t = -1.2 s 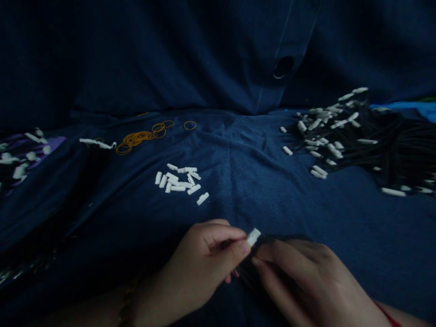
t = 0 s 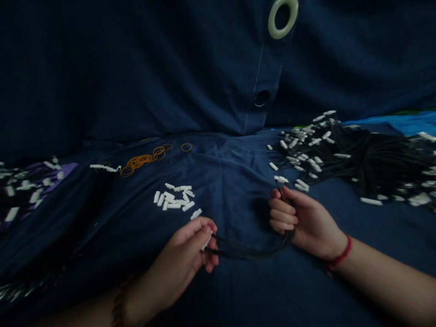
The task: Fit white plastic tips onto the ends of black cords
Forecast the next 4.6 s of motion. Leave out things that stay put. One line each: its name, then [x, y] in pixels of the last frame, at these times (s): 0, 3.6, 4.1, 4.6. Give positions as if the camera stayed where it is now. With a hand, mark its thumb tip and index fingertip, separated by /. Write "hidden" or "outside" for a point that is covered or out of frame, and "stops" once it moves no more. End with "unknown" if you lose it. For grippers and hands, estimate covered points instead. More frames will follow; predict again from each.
right hand: [281, 190]/[279, 197] [328, 147]/[335, 141] [297, 178]/[288, 157] [220, 269]/[200, 246]

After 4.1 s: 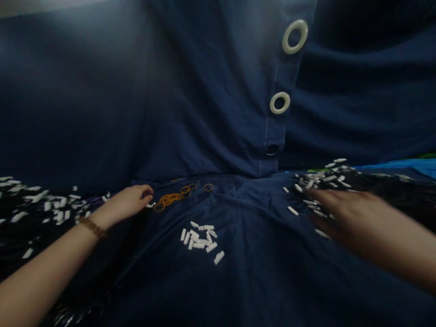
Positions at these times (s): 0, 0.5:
right hand: [313, 226]/[302, 205] [248, 321]/[227, 290]

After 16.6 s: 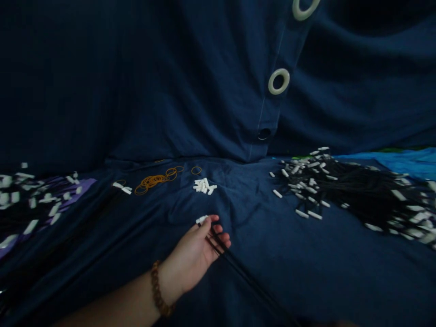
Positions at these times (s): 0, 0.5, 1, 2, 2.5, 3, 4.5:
bunch of black cords with white tips: [244, 272] [247, 269] [222, 273] [216, 251] [222, 255] [225, 251] [223, 257]
small white plastic tip: hidden hidden hidden [222, 210] [226, 208] [222, 212] [220, 221]
left hand: [213, 222]/[218, 221] [209, 219]/[214, 219] [205, 212]/[215, 215] [214, 214]/[216, 211] [220, 225]/[216, 221] [216, 219]/[215, 216] [220, 225]/[222, 215]

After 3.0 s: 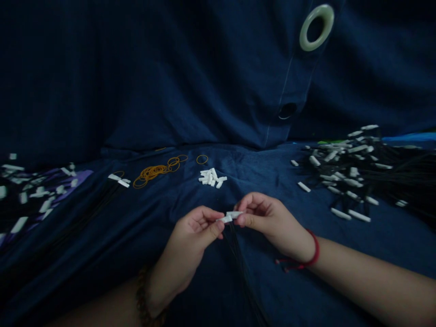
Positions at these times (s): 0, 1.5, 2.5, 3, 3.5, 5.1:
bunch of black cords with white tips: [240, 271] [238, 280] [239, 279] [237, 277] [235, 276] [242, 274]
small white plastic tip: [235, 214] [232, 226] [230, 229] [228, 223] stops
left hand: [227, 223]/[225, 219] [233, 232]/[234, 218] [225, 237]/[221, 227] [223, 232]/[217, 225] [226, 228]/[229, 213] [226, 230]/[229, 217]
right hand: [236, 220]/[241, 214] [235, 226]/[241, 225] [237, 248]/[237, 262] [241, 257]/[235, 259] [234, 244]/[235, 249] [283, 185]/[277, 190]

